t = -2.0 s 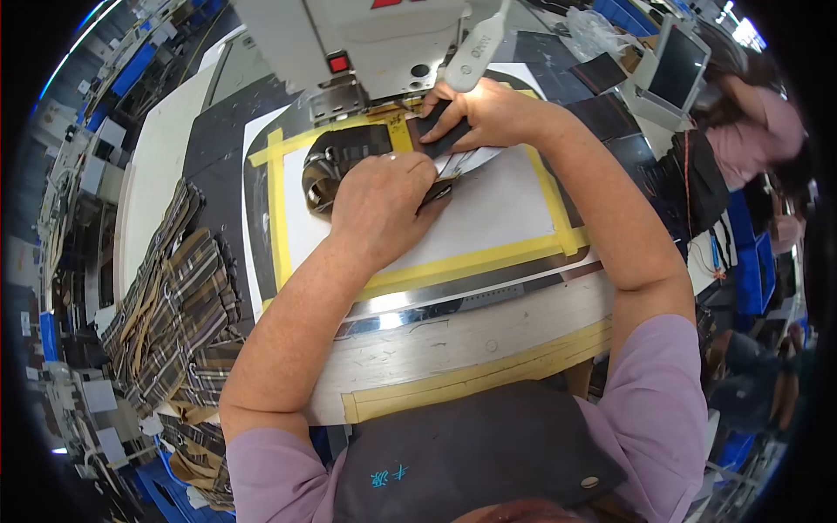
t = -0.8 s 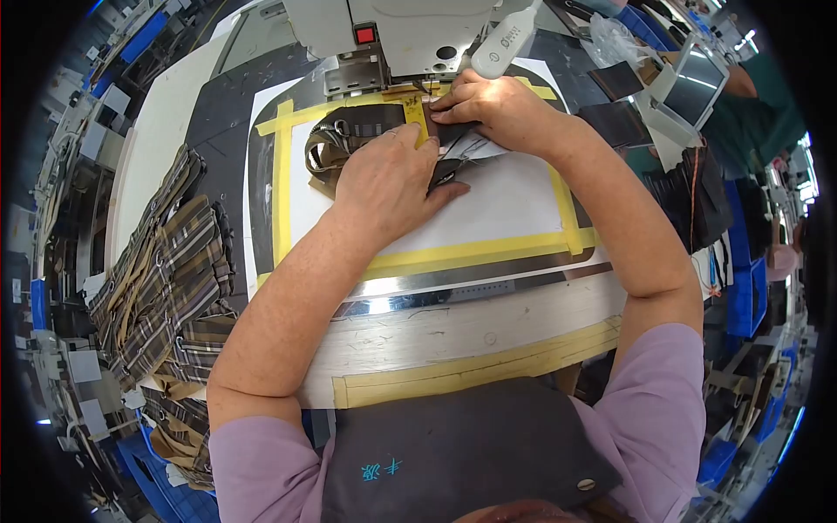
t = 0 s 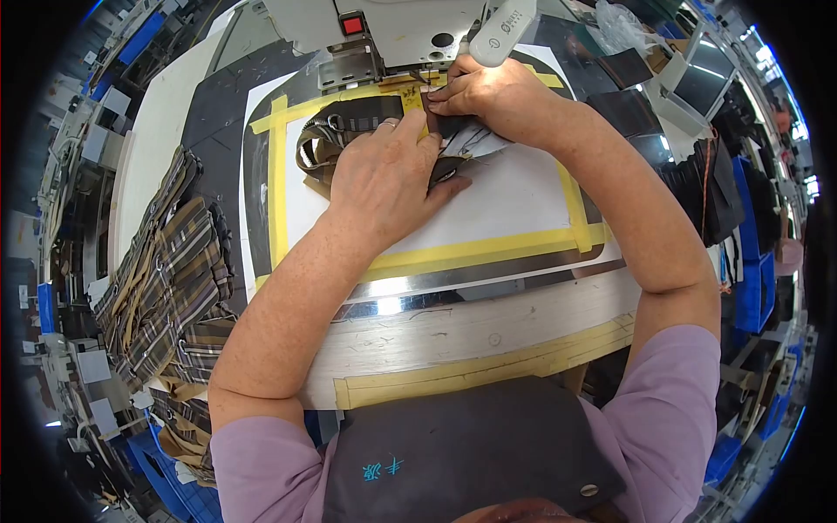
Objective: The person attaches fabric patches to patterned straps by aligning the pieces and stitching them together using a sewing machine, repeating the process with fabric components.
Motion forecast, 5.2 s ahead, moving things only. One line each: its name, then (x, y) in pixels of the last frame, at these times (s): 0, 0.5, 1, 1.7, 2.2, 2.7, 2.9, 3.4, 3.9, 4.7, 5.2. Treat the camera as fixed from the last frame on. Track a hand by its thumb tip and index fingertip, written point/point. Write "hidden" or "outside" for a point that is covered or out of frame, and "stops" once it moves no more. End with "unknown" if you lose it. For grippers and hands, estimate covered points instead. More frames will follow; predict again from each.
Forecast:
plaid strap with dark patch attached: (319, 146) (326, 140) (327, 134) (364, 80) (385, 83) (357, 149) (350, 143) (628, 295) (699, 351) hidden hidden
plaid strap with metal rings: hidden hidden hidden (120, 267) (142, 233) (165, 204) (147, 194) (191, 200) (316, 199) (258, 175) (272, 143)
left hand: (458, 185)/(424, 156) (460, 178)/(438, 140) (456, 173)/(437, 136) (412, 156)/(408, 144) (154, 197)/(145, 198) (170, 189)/(153, 187) (151, 182)/(150, 189) (186, 164)/(193, 157) (336, 156)/(316, 170) (370, 121)/(350, 123) (384, 123)/(381, 89)
right hand: (460, 113)/(437, 102) (451, 110)/(444, 101) (445, 103)/(440, 92) (460, 63)/(444, 54) (462, 63)/(443, 55) (469, 108)/(435, 106) (451, 114)/(429, 110) (719, 257)/(717, 229) (685, 355)/(693, 364) (456, 167)/(443, 135) (450, 152)/(439, 117)

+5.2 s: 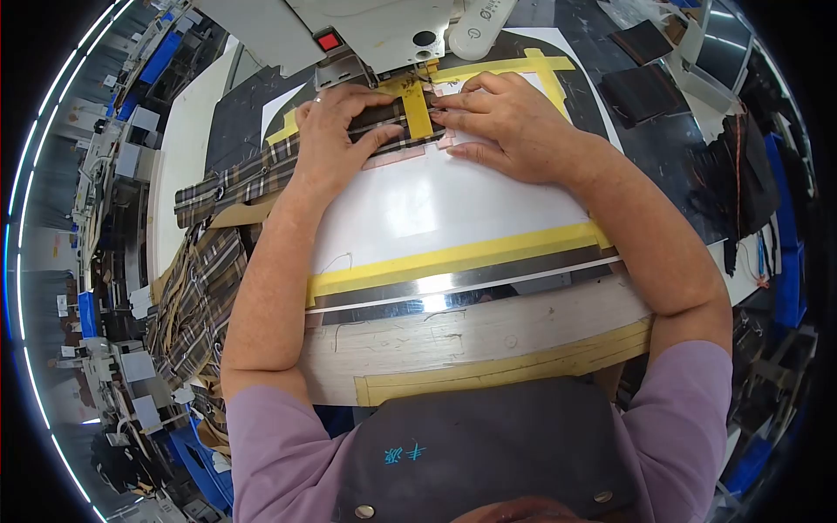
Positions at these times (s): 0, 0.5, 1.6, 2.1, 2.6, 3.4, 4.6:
left hand: (389, 129)/(381, 96) (403, 141)/(397, 106) (395, 139)/(387, 114) (394, 137)/(385, 112) (393, 136)/(386, 111) (438, 146)/(428, 143) (446, 195)/(442, 168)
right hand: (456, 152)/(442, 117) (461, 145)/(443, 116) (468, 147)/(453, 125) (464, 148)/(455, 127) (534, 87)/(548, 74) (628, 119)/(631, 119) (556, 160)/(550, 116)

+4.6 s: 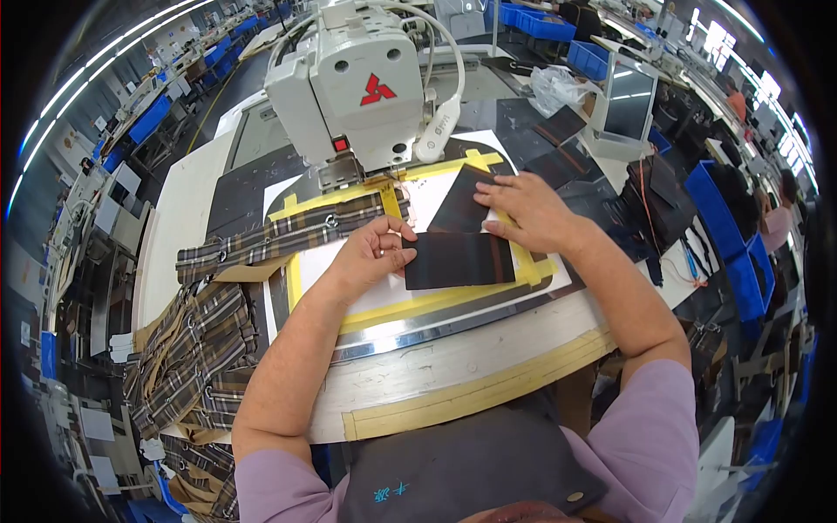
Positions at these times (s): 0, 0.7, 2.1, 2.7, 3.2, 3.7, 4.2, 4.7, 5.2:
plaid strap with metal rings: (285, 237) (285, 237) (285, 237) (286, 238) (289, 234) (292, 232) (292, 230) (283, 235) (274, 222)
black fabric patch with brown stripe: (458, 260) (459, 309) (435, 238) (428, 204) (420, 201) (421, 197) (425, 198) (422, 195) (416, 179)
black fabric patch with brown stripe: (463, 204) (448, 210) (504, 170) stops
left hand: (413, 256)/(409, 238) (417, 290)/(424, 272) (405, 235)/(399, 203) (391, 229)/(380, 208) (408, 239)/(400, 207) (410, 243)/(405, 219) (416, 244)/(410, 220) (413, 244)/(408, 218) (398, 228)/(375, 193)
right hand: (488, 227)/(483, 198) (453, 244)/(442, 194) (447, 261)/(428, 205) (448, 213)/(420, 208) (433, 200)/(409, 200) (432, 198)/(411, 199) (428, 196)/(411, 197) (438, 193)/(414, 192) (418, 176)/(405, 172)

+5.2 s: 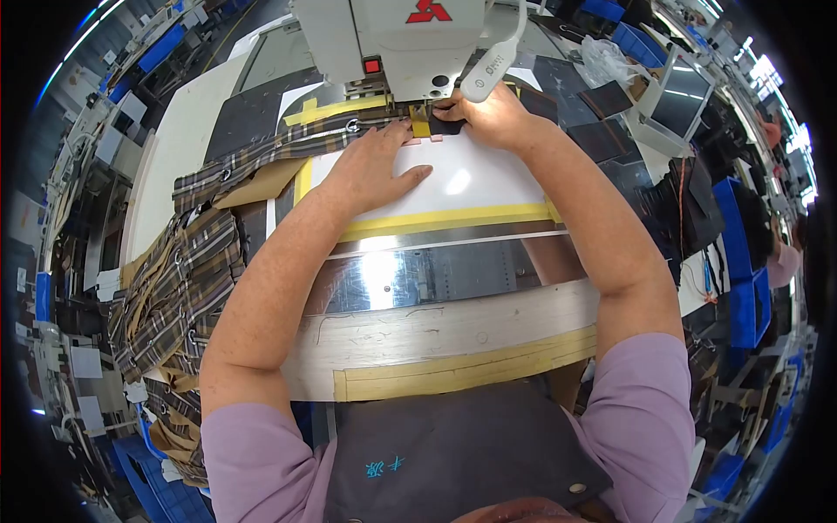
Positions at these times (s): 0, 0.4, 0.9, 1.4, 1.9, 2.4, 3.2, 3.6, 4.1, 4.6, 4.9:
plaid strap with metal rings: (281, 148) (296, 137) (308, 126) (305, 177) (95, 218) (262, 214) (274, 165) (287, 156) stops
black fabric patch with brown stripe: (449, 120) (429, 113) (433, 112) (440, 137) hidden hidden hidden hidden hidden hidden hidden
left hand: (424, 171)/(402, 128) (407, 146)/(404, 126) (337, 126)/(323, 106) (310, 184)/(293, 165) unknown
right hand: (452, 117)/(438, 111) (434, 106)/(430, 97) (433, 112)/(434, 108) (466, 139)/(442, 132) (408, 286)/(369, 228) (405, 214)/(416, 224) (446, 177)/(438, 154) stops

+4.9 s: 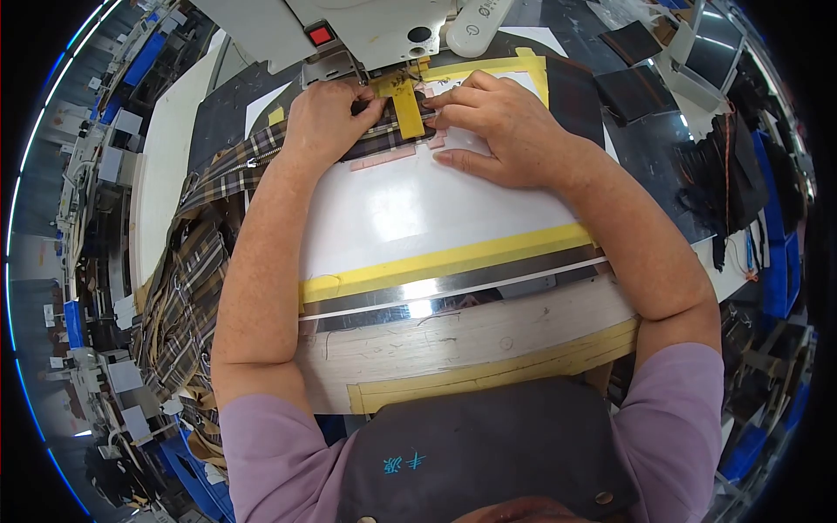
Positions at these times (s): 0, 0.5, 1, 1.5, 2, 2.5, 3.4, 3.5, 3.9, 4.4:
plaid strap with metal rings: (250, 158) (249, 160) (248, 174) (243, 172) (192, 133) (243, 167) (324, 168) (320, 164) (318, 163) (311, 163)
black fabric patch with brown stripe: hidden hidden hidden hidden (295, 296) (365, 222) (478, 121) (466, 115) (448, 111) (447, 113)
left hand: (379, 103)/(359, 100) (379, 104)/(362, 99) (303, 168)/(256, 139) (216, 178)/(205, 187) (135, 109)/(146, 124) (195, 160)/(205, 147) (458, 198)/(469, 192) (458, 190)/(460, 181) (454, 177)/(445, 178) (476, 207)/(429, 148)
right hand: (443, 157)/(443, 127) (442, 158)/(447, 125) (445, 155)/(441, 129) (452, 150)/(444, 121) (451, 150)/(462, 158) (443, 138)/(380, 122) (489, 132)/(454, 103) (490, 116)/(435, 102) (455, 98)/(427, 96) (459, 100)/(426, 91)

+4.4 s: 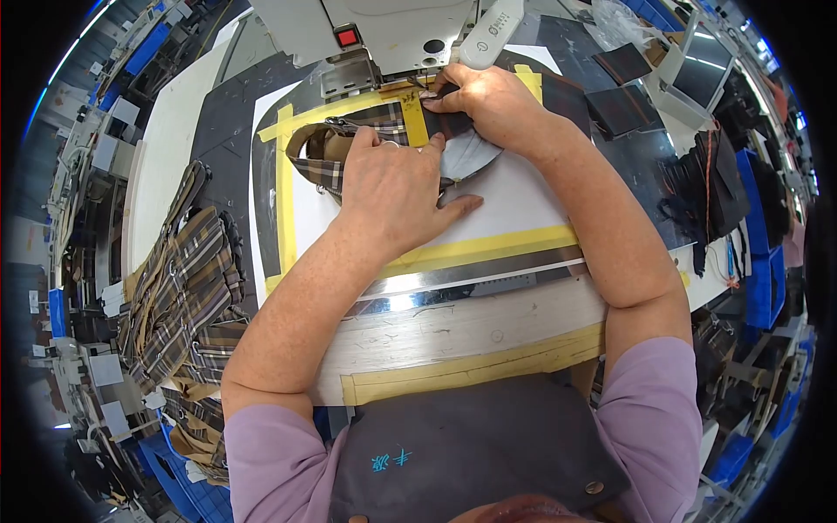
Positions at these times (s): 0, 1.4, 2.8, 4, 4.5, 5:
plaid strap with metal rings: (320, 157) (343, 155) (355, 105) (405, 181) (698, 462) (740, 368)
black fabric patch with brown stripe: (450, 120) (465, 125) (444, 92) hidden (755, 410) (740, 380)
left hand: (473, 207)/(432, 151) (464, 192)/(446, 155) (442, 165)/(438, 122) (449, 353)/(452, 320) (464, 367)/(481, 345) (495, 369)/(518, 354)
right hand: (461, 110)/(431, 99) (445, 120)/(436, 115) (430, 76)/(432, 70) (452, 126)/(441, 111) (718, 290)/(712, 244) (731, 373)/(746, 379)

